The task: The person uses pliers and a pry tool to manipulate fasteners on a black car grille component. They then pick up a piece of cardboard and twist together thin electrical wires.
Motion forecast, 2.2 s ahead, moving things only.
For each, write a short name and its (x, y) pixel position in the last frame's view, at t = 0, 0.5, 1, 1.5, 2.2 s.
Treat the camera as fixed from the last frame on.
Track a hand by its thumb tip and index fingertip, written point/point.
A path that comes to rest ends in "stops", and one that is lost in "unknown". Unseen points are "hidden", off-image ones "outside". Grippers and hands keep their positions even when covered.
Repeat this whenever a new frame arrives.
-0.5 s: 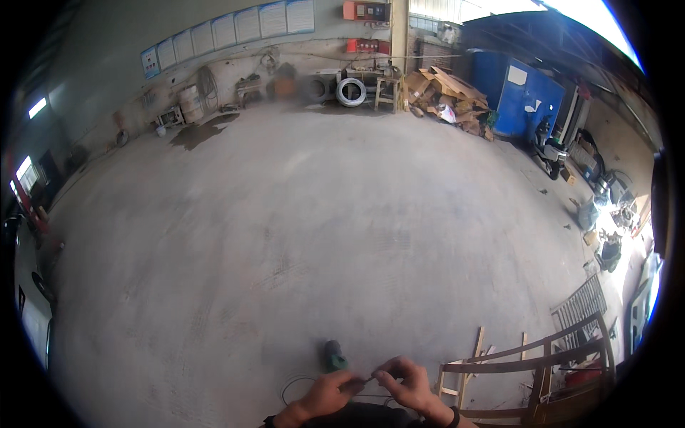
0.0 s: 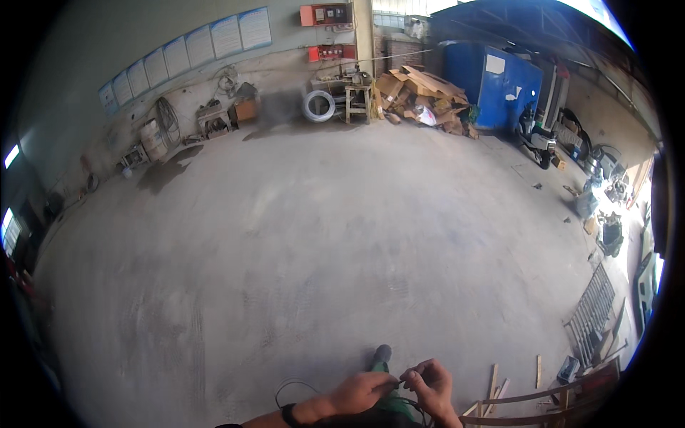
small thin metal pin: (398, 382) hidden hidden hidden (338, 130)
left hand: (392, 386)/(397, 381) (391, 229)/(392, 232) (407, 156)/(410, 156) (345, 159)/(347, 161) (341, 131)/(342, 133)
right hand: (410, 373)/(415, 373) (395, 212)/(399, 212) (413, 145)/(416, 147) (417, 115)/(417, 117) (403, 90)/(404, 92)

